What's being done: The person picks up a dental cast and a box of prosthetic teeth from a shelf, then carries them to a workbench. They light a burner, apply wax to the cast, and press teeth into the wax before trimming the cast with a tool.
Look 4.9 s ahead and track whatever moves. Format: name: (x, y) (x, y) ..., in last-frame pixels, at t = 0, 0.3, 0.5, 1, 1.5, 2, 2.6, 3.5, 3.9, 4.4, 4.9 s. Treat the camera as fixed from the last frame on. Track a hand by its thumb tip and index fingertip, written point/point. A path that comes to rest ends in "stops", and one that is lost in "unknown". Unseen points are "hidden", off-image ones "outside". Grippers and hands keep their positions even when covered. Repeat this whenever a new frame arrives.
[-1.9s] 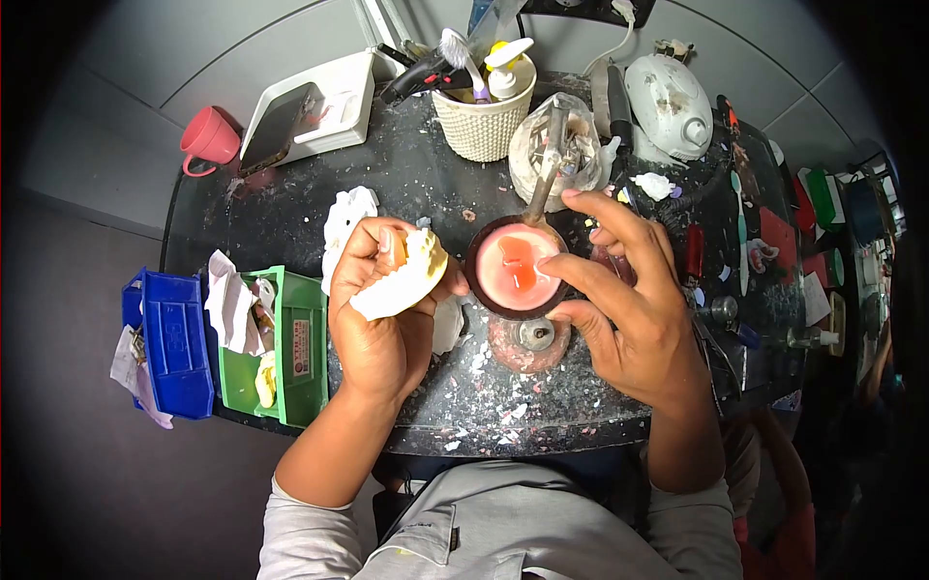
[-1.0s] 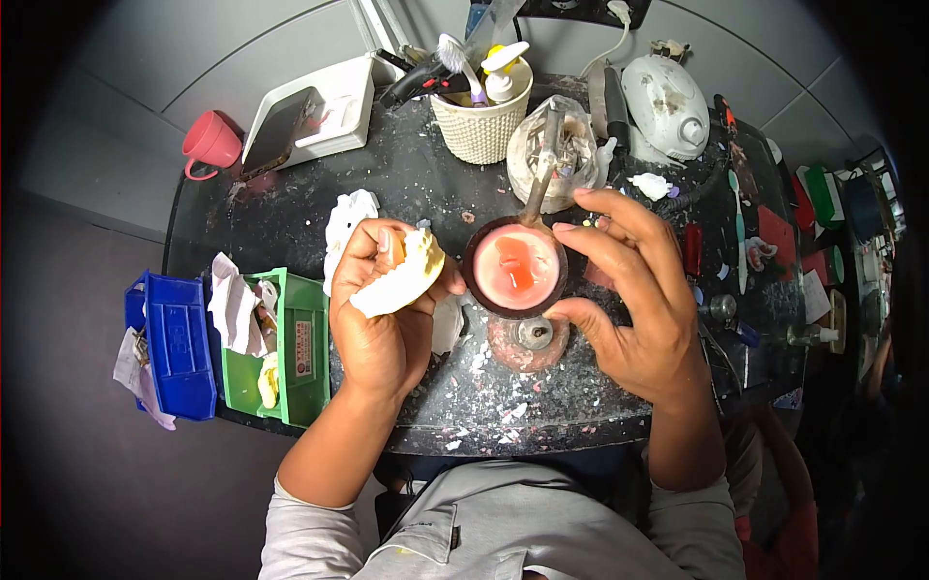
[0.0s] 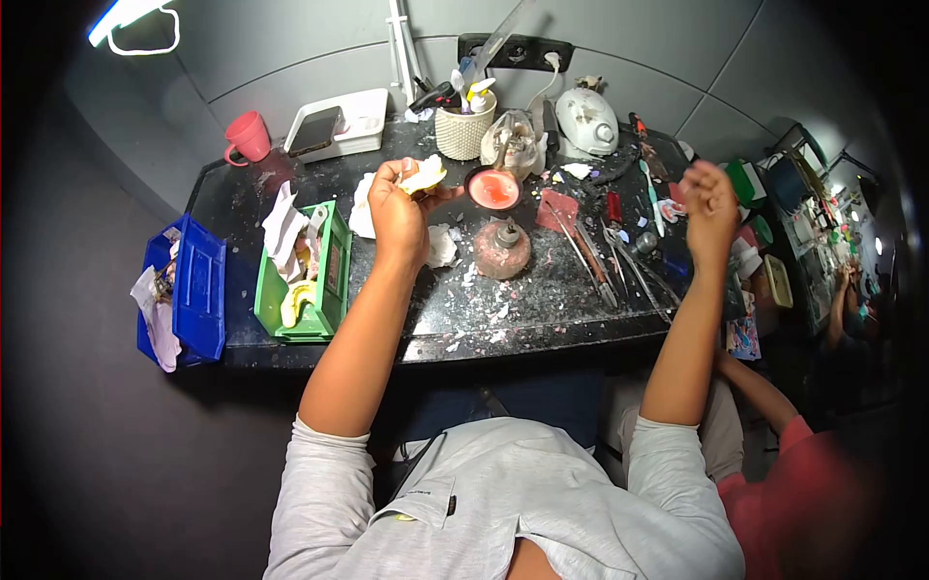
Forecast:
blue lighter: (675, 268) (673, 262) (681, 255) (581, 153) (559, 184) (538, 215) (532, 220) (523, 219) (523, 223) (544, 240) (544, 227)
right hand: (681, 188)/(687, 172) (664, 266)/(673, 250) (670, 252)/(683, 247) (561, 154)/(577, 167) (539, 212)/(544, 218) (541, 208)/(540, 201) (537, 223)/(535, 206) (535, 214)/(534, 211) (533, 214)/(535, 212) (523, 275)/(529, 219) (528, 253)/(540, 211)

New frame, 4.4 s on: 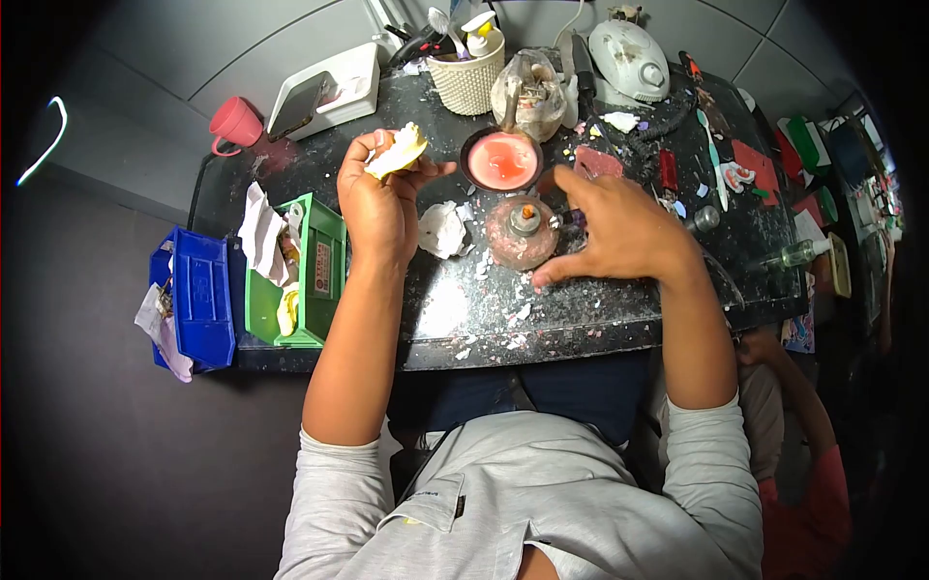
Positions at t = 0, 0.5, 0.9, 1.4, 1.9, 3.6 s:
yellow plaster dental cast: (398, 152) (418, 160) (443, 188) (525, 253) (546, 240) (543, 251)
round wax-coated spirit burner: (521, 233) (513, 215) (515, 202) stops
blue lighter: (576, 222) (577, 202) (598, 207) (598, 207) (598, 207) hidden
left hand: (379, 132)/(398, 138) (394, 136)/(411, 141) (414, 151)/(417, 151) (516, 230)/(508, 210) (513, 239)/(512, 206) (518, 253)/(506, 215)
right hand: (547, 271)/(555, 194) (555, 239)/(571, 182) (583, 195)/(608, 152) (540, 254)/(527, 190) (555, 242)/(544, 203) (553, 257)/(539, 213)

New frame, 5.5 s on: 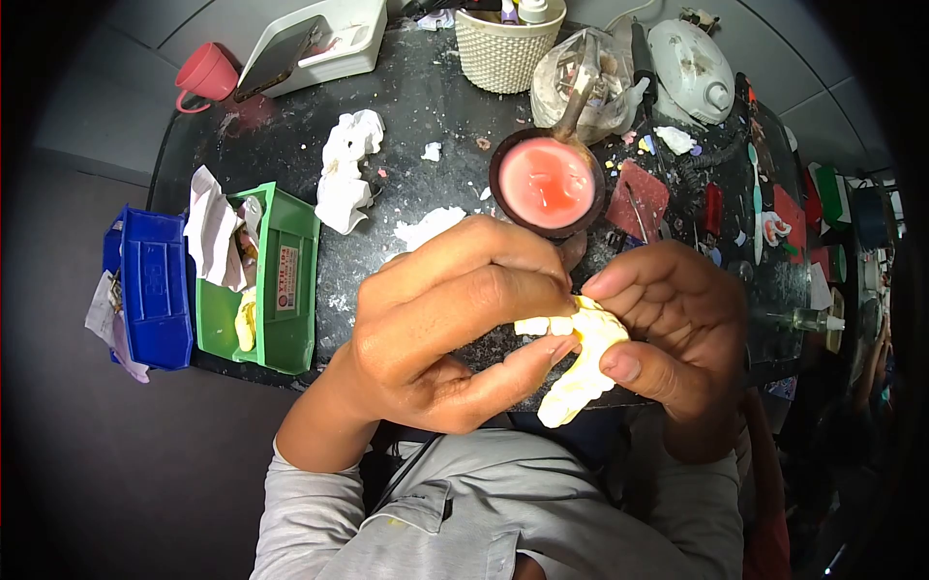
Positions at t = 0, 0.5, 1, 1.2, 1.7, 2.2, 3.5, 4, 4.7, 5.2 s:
yellow plaster dental cast: (594, 352) (598, 354) (595, 348) (595, 347) (585, 335) (552, 355) (536, 336) (543, 337) (562, 330) (566, 340)
small white prosthetic teeth: hidden (546, 327) (545, 318) (546, 320) (540, 310) (506, 338) (491, 317) (488, 311) (522, 306) (527, 323)
right hand: (604, 356)/(600, 285) (607, 358)/(602, 287) (604, 353)/(606, 283) (603, 352)/(605, 283) (592, 349)/(594, 284) (558, 357)/(555, 304) (538, 341)/(540, 302) (548, 323)/(543, 289) (565, 329)/(576, 275) (577, 363)/(583, 293)

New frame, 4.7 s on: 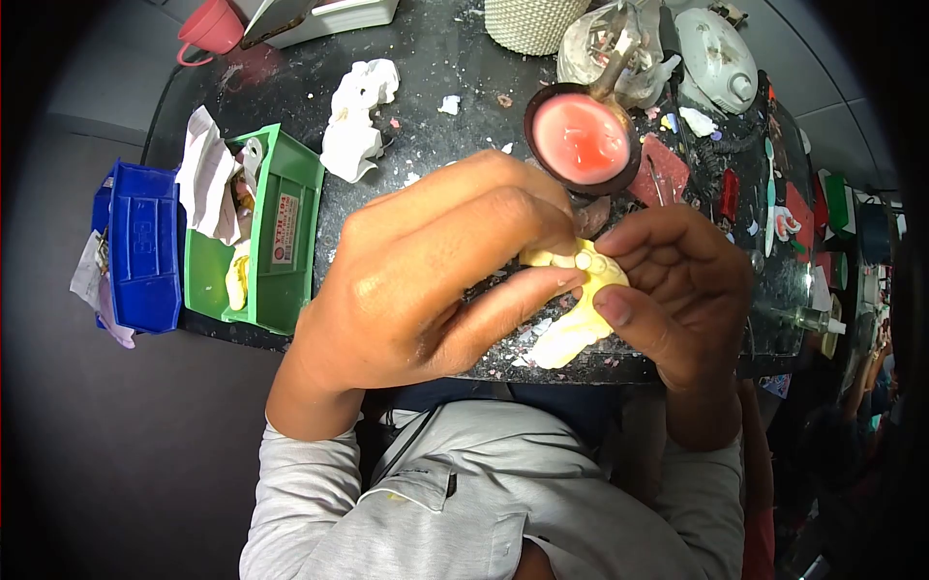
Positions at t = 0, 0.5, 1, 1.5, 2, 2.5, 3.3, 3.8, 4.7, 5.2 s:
yellow plaster dental cast: (594, 293) (598, 304) (595, 305) (553, 295) (539, 288) (538, 289) (537, 326) (537, 326) (551, 325) (858, 242)
yellow plaster dental cast: (238, 277) (238, 277) (238, 277) (238, 277) (238, 277) (238, 277) (238, 277) (238, 277) (206, 221) (235, 308)
green plastic bin: (254, 232) (254, 232) (254, 232) (254, 232) (254, 232) (254, 232) (254, 232) (254, 232) (242, 199) (183, 240)
small white prosthetic teeth: (559, 261) (565, 280) (565, 288) (526, 272) (513, 269) (512, 268) hidden hidden hidden hidden
left hand: (567, 272)/(555, 235) (575, 303)/(558, 257) (571, 303)/(560, 263) (515, 281)/(522, 256) (503, 278)/(512, 253) (501, 278)/(507, 251) (530, 262)/(529, 254) (453, 323)/(453, 301) (201, 228)/(192, 227) (173, 302)/(220, 264)
right hand: (597, 293)/(612, 235) (610, 329)/(621, 255) (611, 327)/(667, 285) (562, 300)/(610, 288) (547, 296)/(584, 285) (545, 298)/(583, 288) (539, 309)/(556, 281) (569, 302)/(583, 294) (550, 359)/(555, 293) (820, 299)/(836, 166)

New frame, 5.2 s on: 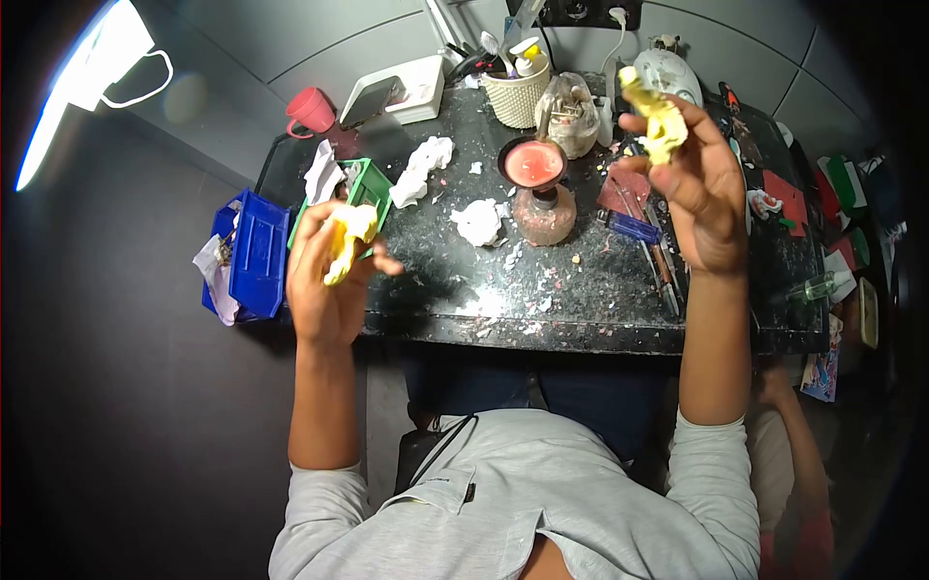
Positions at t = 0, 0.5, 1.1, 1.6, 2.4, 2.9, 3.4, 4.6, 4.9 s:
yellow plaster dental cast: (659, 119) (666, 102) (642, 108) (614, 128) (538, 281) (565, 239) (641, 114) (555, 179) (549, 175)
yellow plaster dental cast: (350, 235) (418, 126) (454, 162) (446, 153) (434, 138) (406, 129) (420, 124) (501, 177) (500, 176)
small pan of pink wax: (533, 162) (533, 162) (532, 164) (515, 149) (493, 120) stops
left hand: (322, 221)/(350, 208) (394, 101)/(427, 105) (500, 186)/(478, 161) (484, 160)/(468, 154) (461, 126)/(455, 140) (371, 94)/(423, 106) (381, 119)/(421, 85) (524, 266)/(537, 120) (523, 273)/(525, 113)
right hand: (660, 170)/(654, 96) (689, 126)/(664, 91) (681, 117)/(644, 105) (649, 127)/(619, 123) (549, 311)/(522, 245) (578, 274)/(557, 224) (697, 152)/(642, 94) (549, 258)/(580, 142) (550, 249)/(579, 142)

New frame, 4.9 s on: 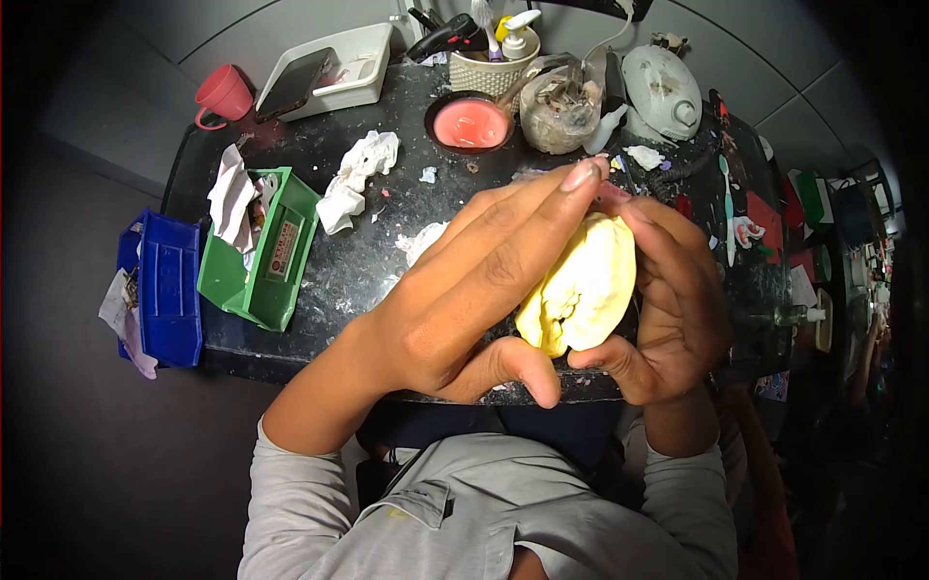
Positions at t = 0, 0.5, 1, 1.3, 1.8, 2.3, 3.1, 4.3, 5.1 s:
yellow plaster dental cast: (602, 283) (604, 285) (650, 221) (635, 236) (520, 416) (506, 364) (486, 370) (507, 416) (451, 379)
yellow plaster dental cast: (543, 306) (540, 313) (417, 213) (475, 338) (451, 434) stops
metal cutting pliers: (688, 290) (688, 290) (688, 290) (688, 290) (688, 290) (696, 293) (633, 311) (556, 368) (549, 359)
left hand: (546, 419)/(578, 165) (543, 428)/(574, 159) (358, 186)/(450, 146) (473, 325)/(478, 310) (538, 475)/(517, 376) (539, 415)/(503, 329) (541, 432)/(478, 333) (558, 440)/(512, 395) (515, 408)/(443, 335)
right hand: (572, 365)/(633, 211) (572, 374)/(631, 213) (738, 252)/(622, 167) (724, 231)/(596, 187) (576, 389)/(513, 365) (699, 384)/(731, 333) (614, 415)/(624, 362) (543, 448)/(555, 435) (553, 452)/(554, 402)

